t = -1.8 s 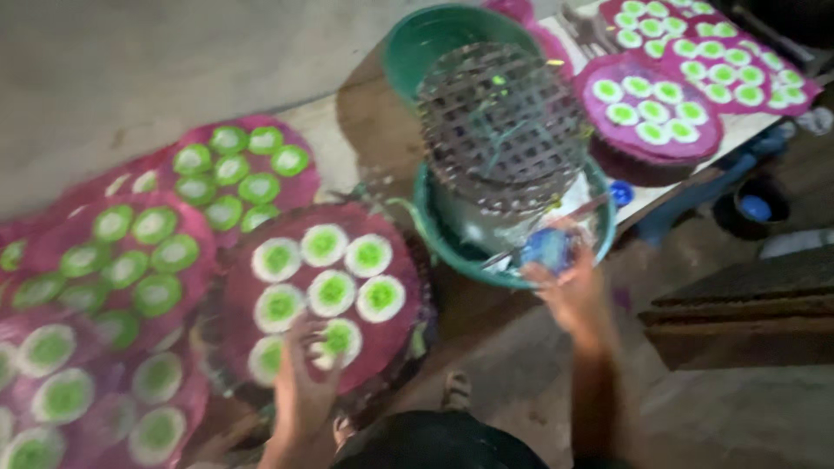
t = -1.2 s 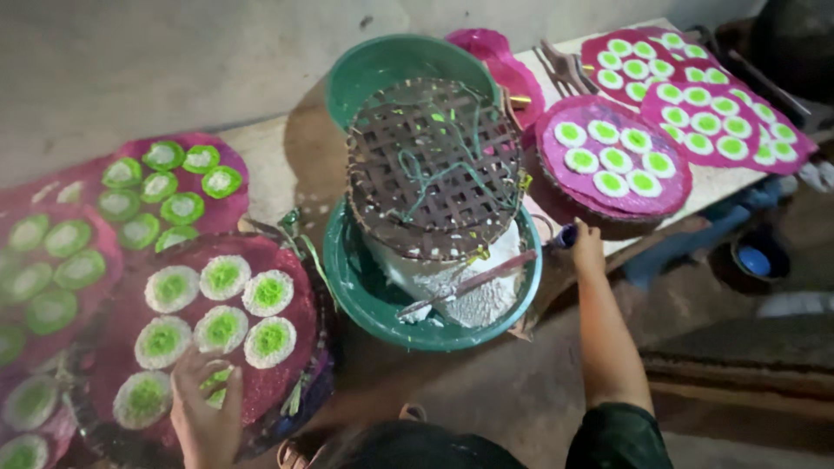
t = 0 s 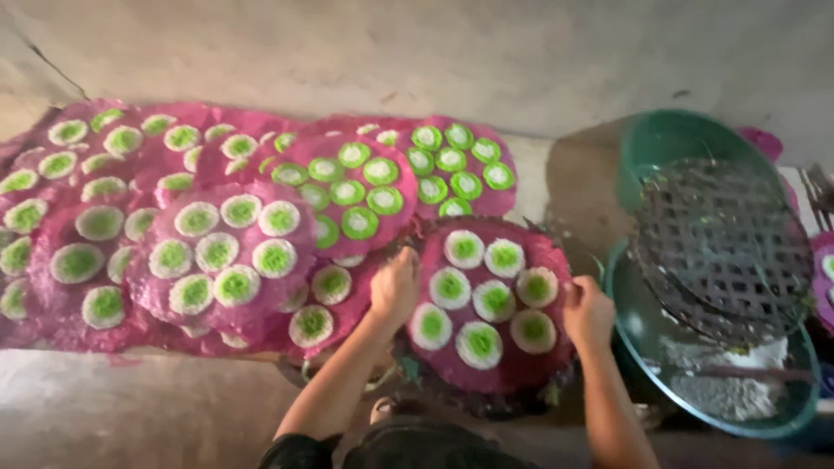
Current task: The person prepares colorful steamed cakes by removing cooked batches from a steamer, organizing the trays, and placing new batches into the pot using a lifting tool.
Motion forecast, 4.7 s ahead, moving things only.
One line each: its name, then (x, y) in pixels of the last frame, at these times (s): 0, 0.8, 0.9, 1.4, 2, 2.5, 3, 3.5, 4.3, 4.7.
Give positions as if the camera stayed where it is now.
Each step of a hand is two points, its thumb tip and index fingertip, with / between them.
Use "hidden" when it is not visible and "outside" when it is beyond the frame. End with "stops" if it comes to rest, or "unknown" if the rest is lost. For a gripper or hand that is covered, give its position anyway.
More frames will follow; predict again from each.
red mesh sheet of cakes: (489, 302) (302, 190) (306, 201) (243, 174) stops
woven tray with green and red strings: (489, 319) (489, 319) (489, 319) (489, 319) (410, 286) (451, 262) (718, 238) stops
brown plastic cup: hidden hidden hidden hidden hidden hidden (457, 225) (451, 229) (395, 316) hidden
dark blue plastic cup: hidden hidden hidden (522, 380) (522, 380) (522, 380) (522, 380) (525, 381) (461, 335) (553, 348)
left hand: (420, 265)/(414, 261) (192, 159)/(193, 153) (187, 166)/(191, 162) (203, 234)/(213, 235) (330, 314)/(324, 295) (347, 309)/(351, 288) (451, 317)/(440, 291) (462, 245)/(442, 212) (395, 340)/(397, 293) (502, 371)/(508, 302)
right hand: (567, 282)/(574, 278) (374, 137)/(380, 137) (372, 140)/(375, 137) (434, 184)/(439, 170) (497, 220)/(500, 217) (572, 274)/(555, 261) (822, 309)/(809, 293) (525, 407)/(526, 363) (450, 357)/(453, 315) (529, 372)/(541, 322)

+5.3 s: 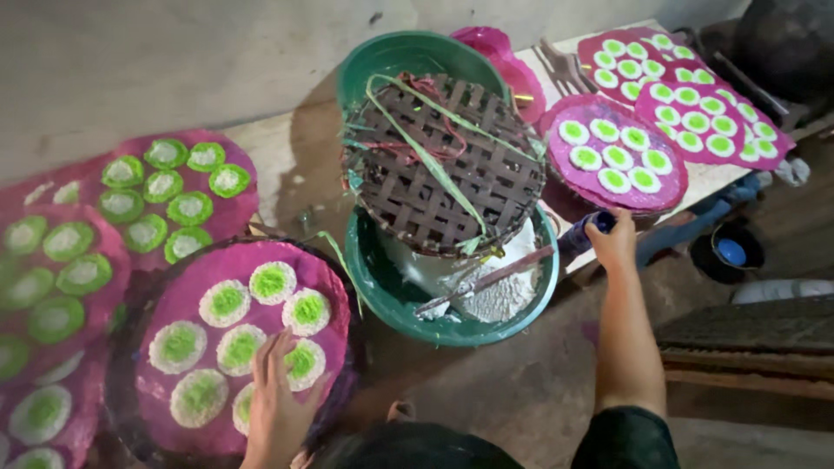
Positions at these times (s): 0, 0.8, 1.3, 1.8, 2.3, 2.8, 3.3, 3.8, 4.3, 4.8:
magenta mesh sheet of cakes: (241, 349) (241, 349) (251, 349) (103, 337) outside (6, 414) stops
dark round woven tray: (124, 365) (124, 365) (124, 365) (124, 365) (227, 363) (240, 351) (430, 127) (448, 146) stops
dark blue plastic cup: (599, 224) (584, 232) stops
bright blue plastic cup: hidden hidden hidden hidden hidden hidden (128, 356) (154, 361) (203, 391) (332, 382)
purple plastic cup: hidden hidden hidden hidden hidden hidden (248, 257) (259, 260) (293, 304) (348, 375)
pink plastic cup: hidden hidden hidden hidden hidden hidden (270, 414) (270, 414) (266, 431) (337, 380)
left hand: (330, 376)/(287, 329) (135, 403)/(107, 387) (145, 393)/(130, 368) outside (29, 452)/(29, 434) (120, 418)/(115, 392) (153, 354)/(133, 325) (163, 368)/(137, 351) (202, 416)/(196, 391) (326, 398)/(318, 350)
right hand: (588, 221)/(612, 208) (370, 316)/(361, 292) (318, 288)/(322, 272) (175, 287)/(186, 277) (298, 320)/(301, 292) (337, 330)/(345, 314) (477, 210)/(507, 198) (260, 269)/(268, 228) (289, 444)/(261, 401) (329, 412)/(330, 346)

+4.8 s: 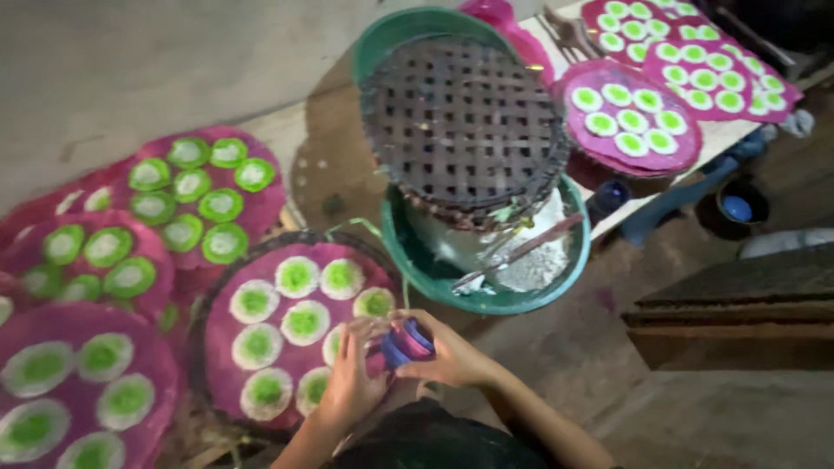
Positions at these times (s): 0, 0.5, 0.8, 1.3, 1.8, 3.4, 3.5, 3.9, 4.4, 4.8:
pink mesh sheet of cakes: (302, 332) (302, 332) (302, 332) (302, 332) (312, 329) (73, 331) (70, 324) (70, 324) (70, 324) hidden
woven tray with green loop handles: (297, 332) (297, 332) (297, 332) (297, 332) (297, 332) (297, 332) (297, 332) (310, 332) (331, 313) (612, 228)
bright blue plastic cup: (395, 348) (625, 180) (610, 182) hidden hidden hidden hidden hidden hidden hidden
purple plastic cup: (417, 336) (640, 173) (623, 176) (624, 174) (611, 168) stops
pink plastic cup: (407, 343) (634, 175) (617, 178) hidden hidden hidden hidden hidden hidden hidden
left hand: (389, 364)/(378, 320) (402, 318)/(374, 284) (374, 335)/(345, 308) (350, 365)/(321, 340) (247, 383)/(213, 377) outside (49, 457)/(53, 442) (228, 399)/(200, 377) (243, 402)/(223, 376) (476, 266)/(446, 218)
right hand: (399, 374)/(389, 316) (618, 192)/(646, 151) (611, 189)/(632, 156) (605, 186)/(638, 141) (417, 301)/(399, 275) (227, 257)/(219, 243) (277, 288)/(273, 272) (390, 344)/(404, 335) (452, 355)/(463, 327) (685, 355)/(700, 343)

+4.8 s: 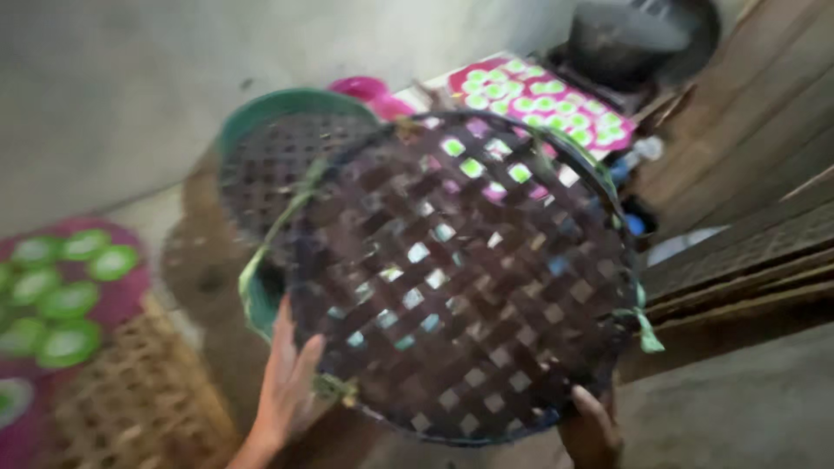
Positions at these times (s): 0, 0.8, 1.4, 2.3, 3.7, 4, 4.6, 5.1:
woven tray with green loop handles: (463, 276) (688, 257) (671, 186) (544, 167) (508, 150) stops
purple mesh sheet of cakes: (506, 166) (492, 168) (477, 173) (518, 159) (501, 155) stops
purple plastic cup: (491, 217) (491, 217) (491, 217) (491, 217) (491, 217) (485, 215) (492, 214) (444, 159)
left hand: (321, 334)/(295, 291) (551, 181)/(556, 176) (555, 176)/(552, 168) (589, 150)/(585, 149) (518, 217)/(489, 223) (514, 224)/(491, 233) (503, 212)/(482, 212) (562, 173)/(536, 156)
right hand: (572, 390)/(581, 375) (777, 300)/(788, 282) (753, 208)/(754, 189) (602, 168)/(590, 153) (553, 137)/(537, 124) (524, 203)/(495, 187) (518, 203)/(490, 191) (463, 163)/(440, 139)

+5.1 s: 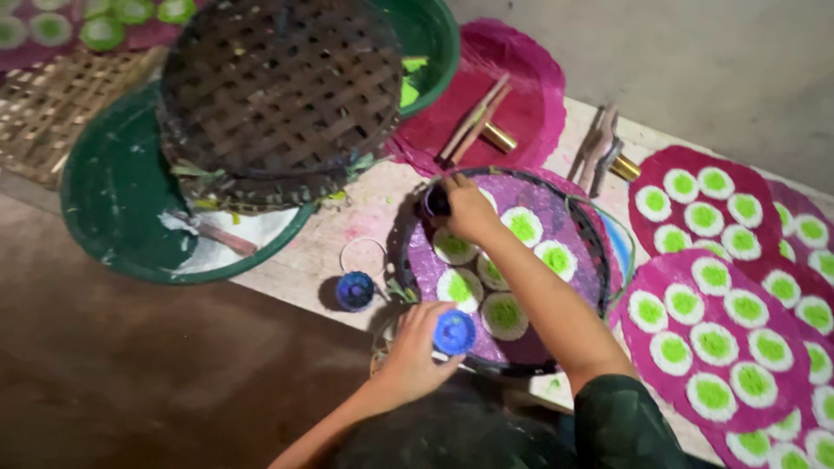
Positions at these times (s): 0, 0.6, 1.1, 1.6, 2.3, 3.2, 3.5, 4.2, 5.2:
dark round woven tray: (280, 89) (280, 89) (280, 89) (284, 72) (511, 251) (490, 262) (486, 297) stops
bright pink mesh sheet of cakes: (713, 341) (713, 341) (713, 341) (713, 341) (713, 341) (713, 341) (696, 336) (709, 339) (572, 267)
bright blue plastic cup: (452, 332) (469, 336) (461, 320) (461, 320) hidden hidden hidden hidden hidden
purple plastic cup: (437, 201) (576, 227) (565, 221) (565, 221) hidden hidden hidden hidden hidden
left hand: (457, 354)/(447, 302) (484, 360)/(476, 305) (274, 194)/(244, 169) (223, 140)/(205, 135) (407, 281)/(388, 250) (494, 290)/(485, 256) (651, 368)/(653, 347) (650, 356)/(645, 344) (474, 248)/(483, 236)
right hand: (437, 224)/(443, 177) (563, 241)/(589, 207) (440, 148)/(444, 127) (378, 91)/(387, 81) (632, 298)/(635, 275) (676, 329)/(685, 313) (811, 366)/(817, 360) (805, 313)/(809, 313) (683, 215)/(685, 215)

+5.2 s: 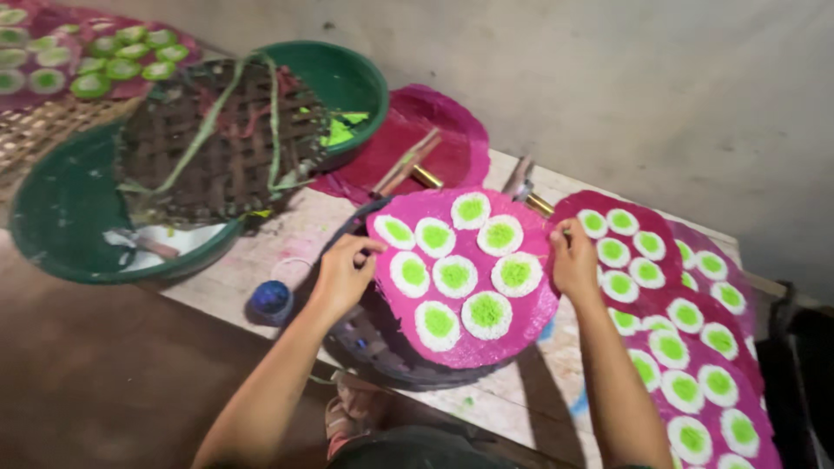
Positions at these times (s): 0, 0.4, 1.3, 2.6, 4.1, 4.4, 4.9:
woven tray with green and red strings: (222, 141) (222, 141) (222, 141) (222, 141) (229, 134) (246, 99) (417, 286)
bright pink mesh sheet of cakes: (463, 276) (417, 272) (417, 272) (417, 272) (417, 272) (417, 272) hidden
stack of blue plastic cups: hidden hidden (278, 305) (259, 299) (259, 299) (259, 299) hidden
purple plastic cup: hidden hidden (272, 275) (374, 209) (374, 209) (374, 209) hidden
dark blue plastic cup: (270, 298) (270, 298) (283, 266) (457, 300) (475, 300) (477, 302) hidden
left hand: (374, 259)/(382, 248) (319, 291)/(319, 273) (294, 318)/(263, 292) (264, 290)/(242, 265) (158, 152)/(139, 154) (150, 132)/(150, 122) (307, 271)/(314, 247)
right hand: (557, 233)/(560, 233) (524, 239)/(532, 237) (292, 288)/(287, 250) (438, 323)/(463, 283) (478, 289)/(494, 266) (483, 277)/(498, 255) (515, 317)/(530, 291)

